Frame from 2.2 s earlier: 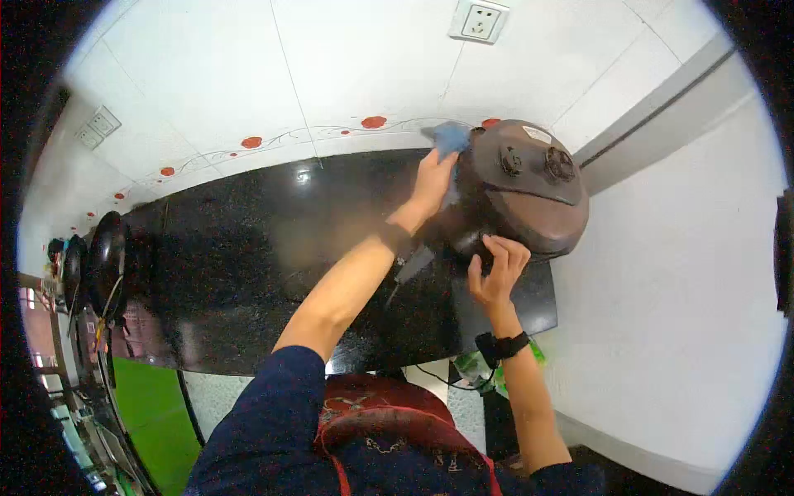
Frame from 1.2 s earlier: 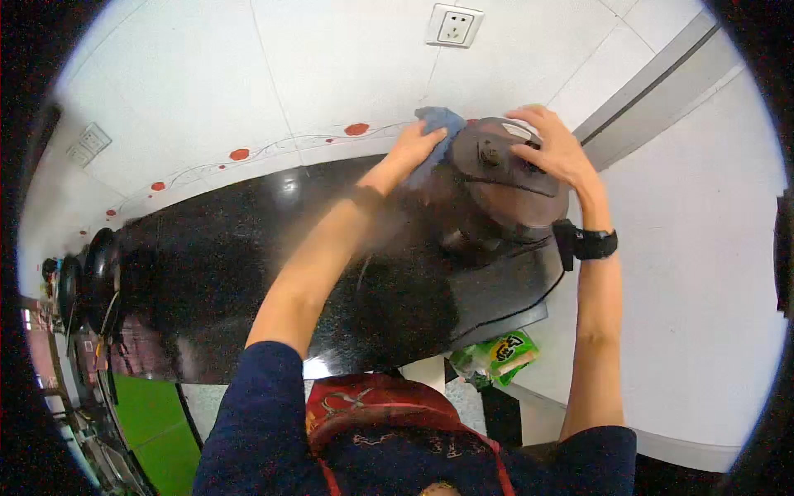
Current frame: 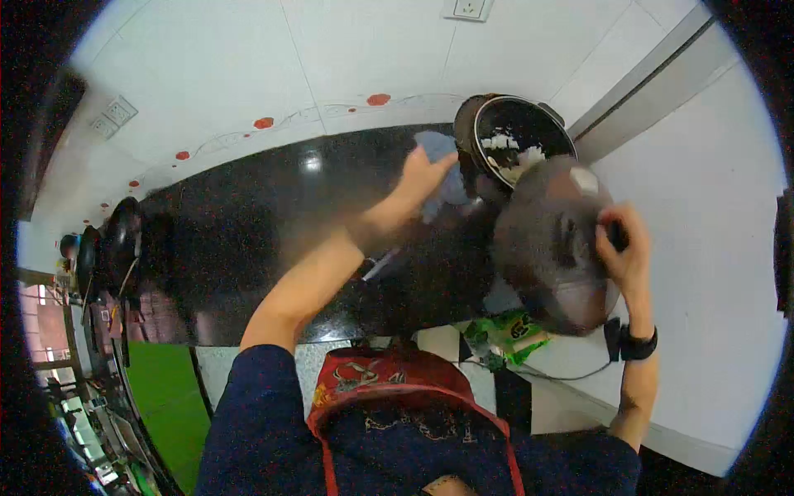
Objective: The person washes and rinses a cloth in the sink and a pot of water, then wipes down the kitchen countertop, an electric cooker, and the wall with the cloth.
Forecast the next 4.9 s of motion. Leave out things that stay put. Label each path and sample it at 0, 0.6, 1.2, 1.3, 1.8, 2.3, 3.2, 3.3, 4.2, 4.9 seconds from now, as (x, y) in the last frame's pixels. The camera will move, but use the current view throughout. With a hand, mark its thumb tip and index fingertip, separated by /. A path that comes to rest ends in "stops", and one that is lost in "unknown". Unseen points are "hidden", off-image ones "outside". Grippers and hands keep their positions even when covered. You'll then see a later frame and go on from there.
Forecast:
blue cloth: (439, 171) (488, 94) (488, 95) (486, 95) (467, 104) (460, 115) (473, 97) (474, 95) (461, 127) (418, 123)
brown cooker lid: (558, 244) (477, 288) (429, 257) (429, 257) (429, 257) (429, 257) (423, 262) (433, 262) stops
left hand: (458, 153)/(453, 146) (467, 103)/(476, 94) (467, 105)/(479, 92) (468, 106)/(478, 97) (469, 119)/(464, 108) (462, 129)/(458, 122) (456, 107)/(461, 94) (461, 99)/(466, 90) (454, 126)/(454, 120) (421, 95)/(432, 99)
right hand: (600, 223)/(603, 210) (478, 295)/(477, 278) (487, 241)/(483, 214) (538, 199)/(553, 178) (530, 196)/(539, 190) (525, 191)/(534, 185) (451, 263)/(444, 250) (469, 236)/(466, 222) (488, 192)/(480, 165) (480, 192)/(489, 166)

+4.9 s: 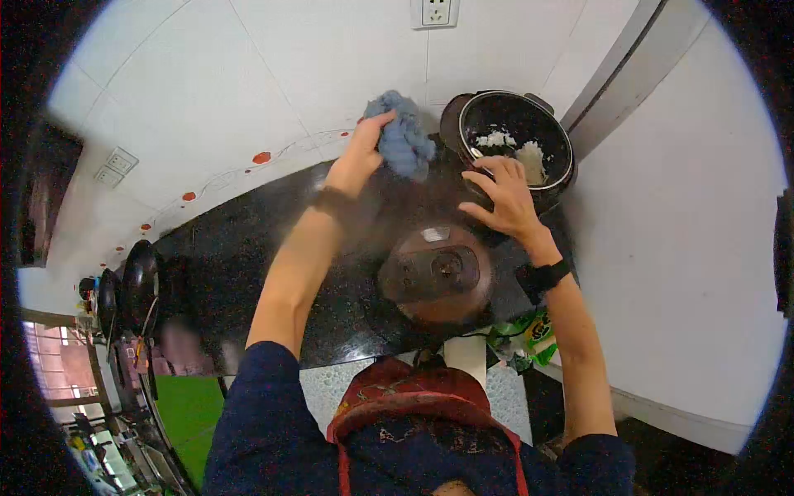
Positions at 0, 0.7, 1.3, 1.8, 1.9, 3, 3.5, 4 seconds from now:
blue cloth: (402, 136) (604, 182) (544, 199) (488, 177) (502, 187) (560, 146) (416, 265) (258, 354)
dark electric cooker body: (509, 154) (509, 154) (509, 154) (509, 154) (509, 154) (486, 157) (494, 151) (494, 151)
left hand: (400, 109)/(412, 110) (477, 183)/(470, 189) (482, 174)/(484, 175) (476, 170)/(484, 176) (474, 171)/(482, 177) (430, 140)/(436, 147) (426, 257)/(438, 259) (241, 343)/(256, 332)
right hand: (471, 196)/(475, 169) (599, 189)/(607, 174) (543, 209)/(546, 198) (496, 199)/(503, 189) (515, 211)/(516, 194) (563, 160)/(566, 151) (433, 299)/(430, 265) (442, 276)/(424, 270)

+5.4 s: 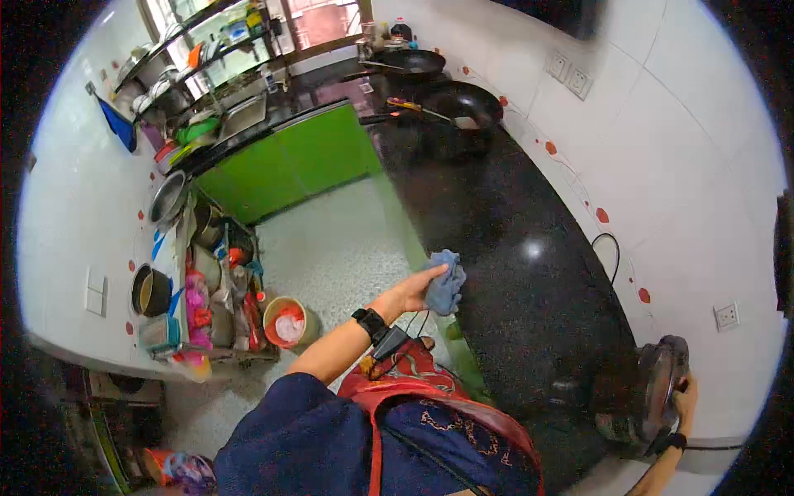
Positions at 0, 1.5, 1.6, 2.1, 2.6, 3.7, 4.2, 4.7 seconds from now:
blue cloth: (444, 281) (263, 173) (261, 173) (242, 117) (237, 110) (238, 106) (236, 91) (241, 105)
brown cooker lid: (667, 387) hidden hidden hidden hidden hidden hidden (584, 225)
left hand: (448, 259)/(459, 268) (254, 167)/(266, 167) (250, 171)/(261, 172) (231, 124)/(235, 123) (231, 119)/(233, 120) (240, 109)/(240, 109) (232, 90)/(240, 89) (246, 104)/(244, 107)
right hand: (681, 387)/(684, 380) (268, 164)/(274, 163) (268, 152)/(271, 153) (251, 96)/(252, 99) (250, 106)/(252, 105) (233, 97)/(234, 98) (237, 83)/(235, 87) (236, 97)/(238, 100)

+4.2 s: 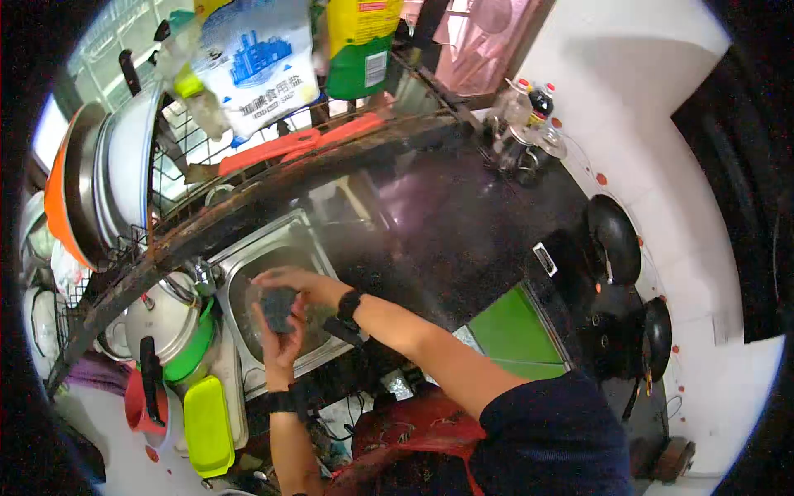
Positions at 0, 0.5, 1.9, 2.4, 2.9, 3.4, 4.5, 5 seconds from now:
blue cloth: (278, 308) (281, 308) (293, 326) (618, 157) (672, 20) (662, 41) (685, 25) (626, 53)
left hand: (259, 300)/(284, 294) (298, 306)/(288, 307) (307, 324)/(291, 310) (624, 140)/(621, 146) (653, 4)/outside outside outside outside
right hand: (266, 275)/(257, 279) (255, 283)/(263, 288) (292, 307)/(297, 314) (639, 137)/(604, 129) (681, 12)/(672, 7) (665, 43)/(667, 40) (676, 23)/(676, 19) (627, 54)/(624, 51)

